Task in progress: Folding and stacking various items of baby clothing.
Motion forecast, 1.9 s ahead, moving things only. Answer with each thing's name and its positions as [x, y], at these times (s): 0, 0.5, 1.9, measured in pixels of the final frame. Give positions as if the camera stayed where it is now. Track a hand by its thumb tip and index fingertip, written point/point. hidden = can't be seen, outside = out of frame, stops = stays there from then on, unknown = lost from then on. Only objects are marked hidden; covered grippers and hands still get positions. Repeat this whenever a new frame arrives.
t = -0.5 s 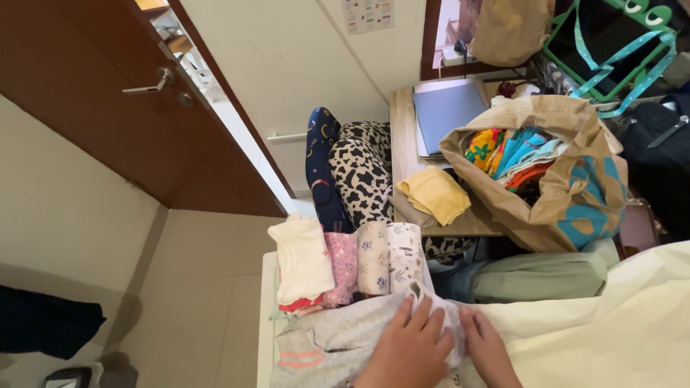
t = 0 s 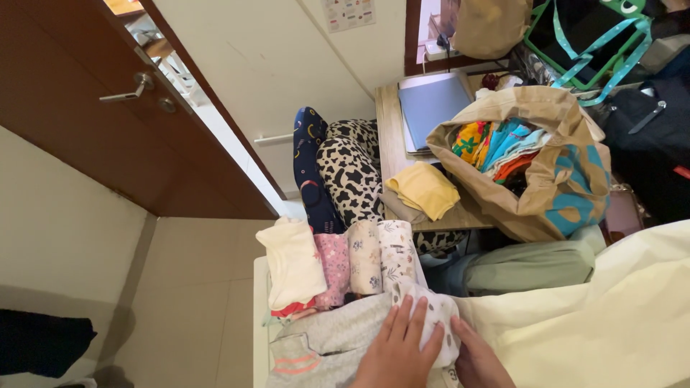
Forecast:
light grey spotted baby garment: [433, 320] [450, 324] [436, 334]
left hand: [429, 348]/[437, 324] [430, 364]/[425, 312] [418, 318]/[451, 312]
right hand: [456, 318]/[438, 308] [472, 367]/[454, 345] [445, 361]/[431, 346]

